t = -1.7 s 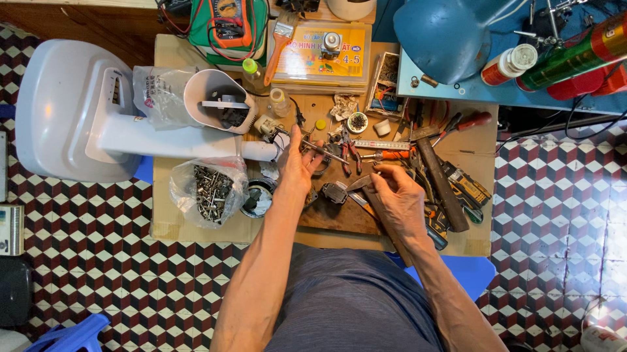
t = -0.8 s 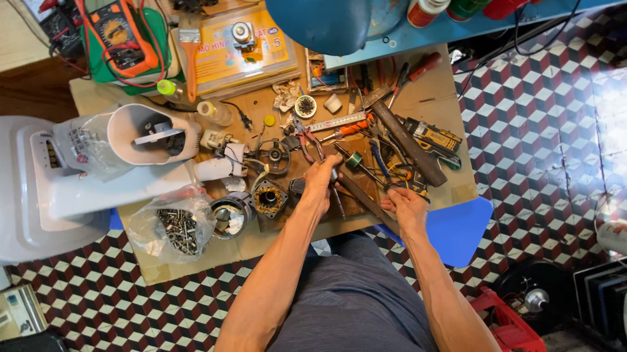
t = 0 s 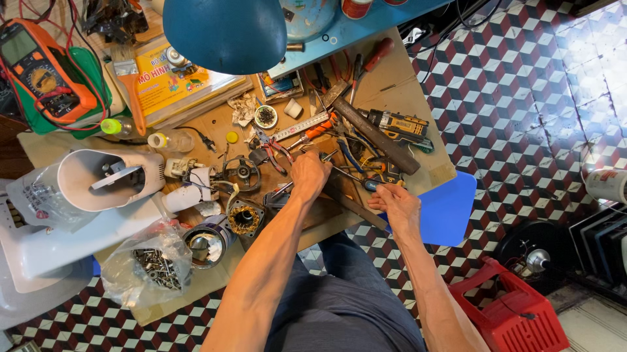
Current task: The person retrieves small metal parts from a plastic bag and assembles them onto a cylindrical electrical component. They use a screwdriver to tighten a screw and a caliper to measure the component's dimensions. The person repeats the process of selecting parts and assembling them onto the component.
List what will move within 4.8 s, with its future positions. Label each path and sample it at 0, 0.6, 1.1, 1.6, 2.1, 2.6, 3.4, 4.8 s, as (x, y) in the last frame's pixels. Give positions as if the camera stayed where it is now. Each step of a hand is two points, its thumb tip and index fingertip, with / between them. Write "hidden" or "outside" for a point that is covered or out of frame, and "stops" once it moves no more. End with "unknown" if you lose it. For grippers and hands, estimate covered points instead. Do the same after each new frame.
silver motor rotor with steel shaft: (302, 179) (298, 168) (282, 161) (286, 163) (283, 164) (280, 161) (285, 164) (285, 174)
green motor rotor with steel shaft: (322, 160) (308, 158) (273, 162) (269, 164) (263, 168) (263, 166) (268, 168) (277, 179)
left hand: (327, 164)/(318, 158) (313, 163)/(303, 151) (282, 168)/(273, 156) (283, 168)/(276, 161) (278, 171)/(280, 166) (276, 168)/(276, 163) (280, 170)/(278, 165) (278, 179)/(285, 174)
right hand: (380, 186)/(378, 185) (359, 175)/(359, 164) (325, 175)/(322, 161) (300, 173)/(300, 153) (311, 171)/(314, 151) (309, 162)/(312, 153) (304, 171)/(305, 157) (310, 162)/(301, 154)

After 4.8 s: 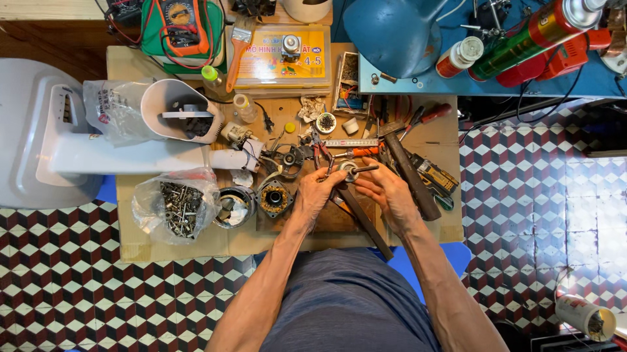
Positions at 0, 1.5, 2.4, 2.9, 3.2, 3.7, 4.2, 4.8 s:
silver motor rotor with steel shaft: (347, 171) (337, 180) (320, 174) (318, 170) (319, 163) (332, 142) (339, 130) (340, 129)
green motor rotor with steel shaft: (339, 173) (352, 167) (339, 169) (337, 164) (342, 160) (358, 141) (362, 130) (363, 131)
left hand: (343, 172)/(344, 172) (359, 186)/(351, 162) (311, 158)/(315, 156) (309, 158)/(314, 156) (316, 161)/(319, 148) (335, 146)/(332, 128) (341, 133)/(335, 112) (342, 132)/(336, 111)
right hand: (377, 167)/(366, 160) (367, 165)/(358, 161) (351, 167)/(347, 157) (350, 164)/(346, 154) (355, 160)/(349, 147) (369, 140)/(364, 127) (374, 130)/(371, 118) (373, 130)/(371, 118)

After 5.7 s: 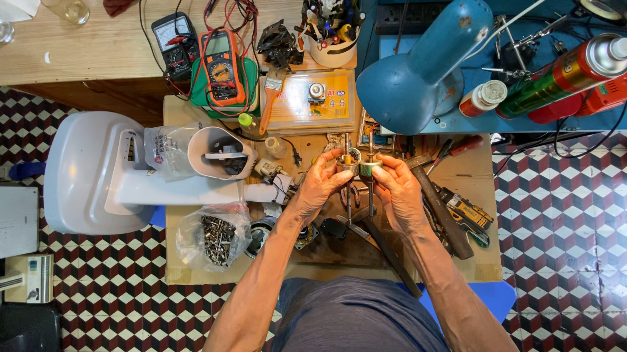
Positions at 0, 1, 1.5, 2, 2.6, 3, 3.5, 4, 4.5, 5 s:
silver motor rotor with steel shaft: (347, 169) (345, 170) (341, 171) (336, 174) (327, 175) (330, 181) (336, 185) (342, 187) (344, 188) (310, 195)
green motor rotor with steel shaft: (369, 170) (364, 169) (358, 170) (351, 171) (338, 163) (337, 164) (340, 168) (344, 170) (344, 172) (385, 187)
left hand: (349, 172)/(345, 152) (345, 173)/(340, 152) (342, 172)/(339, 156) (336, 175)/(335, 161) (328, 178)/(326, 168) (332, 185)/(331, 178) (337, 187)/(336, 179) (341, 188)/(341, 181) (342, 189)/(342, 183) (310, 196)/(310, 190)
right hand: (378, 169)/(378, 157) (375, 169)/(374, 158) (373, 169)/(371, 161) (365, 169)/(362, 165) (349, 159)/(346, 154) (345, 161)/(340, 157) (347, 164)/(341, 161) (351, 165)/(344, 161) (351, 166)/(345, 163) (382, 187)/(387, 179)

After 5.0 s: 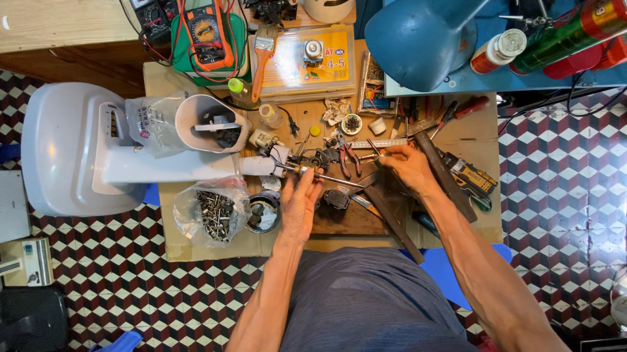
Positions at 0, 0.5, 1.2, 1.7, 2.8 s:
silver motor rotor with steel shaft: (308, 173) (324, 179) (324, 180) (323, 179) (296, 158)
green motor rotor with steel shaft: (385, 160) (385, 177) (383, 189) (383, 189) hidden
left hand: (308, 174)/(307, 167) (328, 183)/(328, 176) (327, 183)/(327, 175) (326, 182)/(327, 176) (300, 161)/(297, 153)
right hand: (380, 161)/(385, 151) (375, 176)/(385, 163) (439, 84)/(443, 87) (433, 89)/(436, 90) (371, 159)/(367, 157)

